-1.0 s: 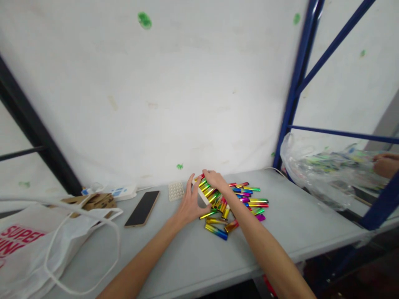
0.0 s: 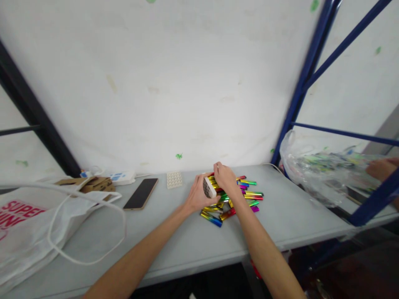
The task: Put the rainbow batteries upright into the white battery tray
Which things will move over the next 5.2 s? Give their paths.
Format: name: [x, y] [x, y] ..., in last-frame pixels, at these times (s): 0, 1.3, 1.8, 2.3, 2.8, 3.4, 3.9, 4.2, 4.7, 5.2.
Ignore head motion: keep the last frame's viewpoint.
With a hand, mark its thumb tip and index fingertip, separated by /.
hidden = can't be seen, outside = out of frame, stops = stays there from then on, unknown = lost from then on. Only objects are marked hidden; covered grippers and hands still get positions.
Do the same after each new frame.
bunch of rainbow batteries: [217, 184] [220, 185] [223, 186] [222, 186] [221, 190] [219, 195] [219, 188] [218, 189] [216, 189] [213, 190]
right hand: [214, 166]/[213, 170] [222, 171]/[221, 178] [228, 174]/[228, 180] [224, 174]/[222, 179] [210, 182]/[210, 185] [214, 180]/[213, 184] [222, 177]/[221, 183] [220, 177]/[221, 183] [209, 183]/[209, 185] [210, 185]/[210, 185]

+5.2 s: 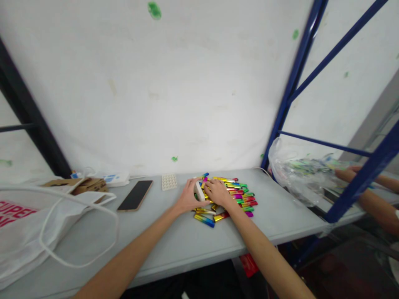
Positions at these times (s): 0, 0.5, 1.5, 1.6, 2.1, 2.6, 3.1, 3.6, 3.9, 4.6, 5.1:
white battery tray: [199, 192] [192, 187] [188, 177] stops
white battery tray: [170, 182] [170, 182] [170, 182] [168, 181] [169, 180] [169, 194] [168, 211] [168, 204] [183, 196] [191, 195] [191, 194]
green-gold battery: hidden hidden hidden hidden hidden hidden [201, 193] [194, 187] [208, 179] hidden hidden
gold-silver battery: hidden hidden [230, 175] [230, 175] [230, 175] [230, 175] [230, 175] [230, 175] [230, 175] [230, 173] [226, 165]
left hand: [208, 201]/[203, 179] [201, 195]/[197, 176] [185, 181]/[184, 177] [183, 182]/[182, 176] [179, 195]/[178, 183] [173, 209]/[175, 201] [165, 230]/[165, 223] [156, 221]/[161, 207] [171, 210]/[179, 196] [179, 208]/[187, 195] [179, 208]/[186, 192]
right hand: [204, 187]/[204, 187] [208, 185]/[208, 187] [211, 180]/[210, 183] [213, 179]/[212, 182] [211, 183]/[210, 182] [210, 183]/[209, 184] [196, 191]/[199, 191] [194, 191]/[191, 186] [206, 181]/[204, 179] [231, 172]/[230, 173] [224, 164]/[224, 168]

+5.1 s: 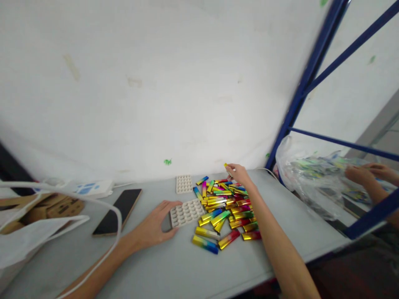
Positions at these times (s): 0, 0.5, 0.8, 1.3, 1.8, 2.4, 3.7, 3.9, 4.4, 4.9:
white battery tray: [187, 213] [187, 211] [187, 211] [187, 210] [187, 211] [185, 214] [187, 212] [192, 211] [198, 211] [196, 212]
gold-silver battery: [228, 168] [222, 179] [210, 188] [208, 194] [170, 215] [156, 221] [160, 240] stops
red-gold battery: hidden hidden hidden hidden hidden hidden [215, 169] [209, 175] [203, 182] [198, 194]
left hand: [173, 226]/[181, 205] [175, 227]/[182, 205] [175, 226]/[180, 202] [178, 227]/[177, 208] [178, 229]/[174, 209] [174, 229]/[175, 207] [177, 226]/[176, 206] [182, 225]/[181, 205] [191, 224]/[188, 204] [187, 225]/[185, 205]
right hand: [225, 167]/[225, 171] [218, 172]/[222, 180] [209, 177]/[207, 182] [209, 177]/[212, 190] [179, 193]/[181, 195] [171, 203]/[170, 199] [215, 169]/[213, 166] [208, 172]/[208, 175] [196, 180]/[201, 187] [195, 190]/[202, 199]

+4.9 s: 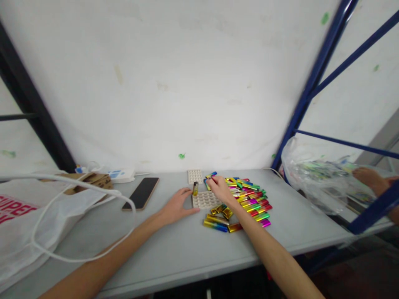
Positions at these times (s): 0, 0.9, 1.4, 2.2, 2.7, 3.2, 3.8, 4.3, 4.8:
red-gold battery: [209, 182] [203, 189] [196, 191] stops
green-gold battery: hidden hidden hidden [231, 181] [227, 177] [218, 180] [216, 180] [219, 177] [217, 182]
right hand: [207, 179]/[213, 187] [199, 188]/[202, 193] [194, 195]/[200, 193] [230, 186]/[228, 184] [230, 178]/[230, 177] [221, 168]/[218, 172] [214, 174]/[213, 175] [217, 172]/[215, 182] [216, 173]/[211, 179]

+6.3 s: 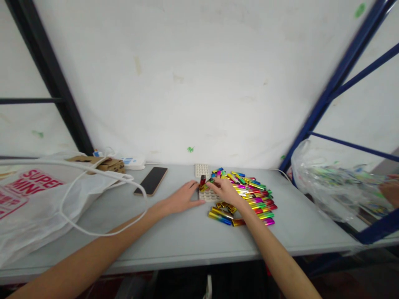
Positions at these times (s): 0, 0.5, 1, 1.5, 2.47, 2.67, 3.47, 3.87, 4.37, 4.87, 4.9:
green-gold battery: hidden hidden [223, 170] [223, 171] [224, 175] [221, 174] [206, 190] stops
right hand: [206, 184]/[211, 190] [201, 189]/[207, 190] [220, 172]/[222, 168] [222, 167]/[222, 163] [224, 163]/[220, 179] [222, 164]/[216, 177] [203, 187]/[209, 190] [198, 192]/[207, 193] [223, 173]/[217, 169] [223, 175]/[219, 174] [224, 175]/[220, 174]

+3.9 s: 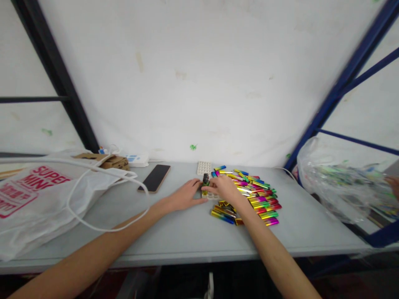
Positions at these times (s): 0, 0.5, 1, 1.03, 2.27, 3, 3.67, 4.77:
blue-gold battery: hidden [223, 172] [224, 171] [225, 171] hidden [229, 173] [208, 188] [204, 191]
right hand: [201, 191]/[210, 191] [226, 172]/[220, 167] [225, 173]/[222, 172] [226, 174]/[223, 172] unknown

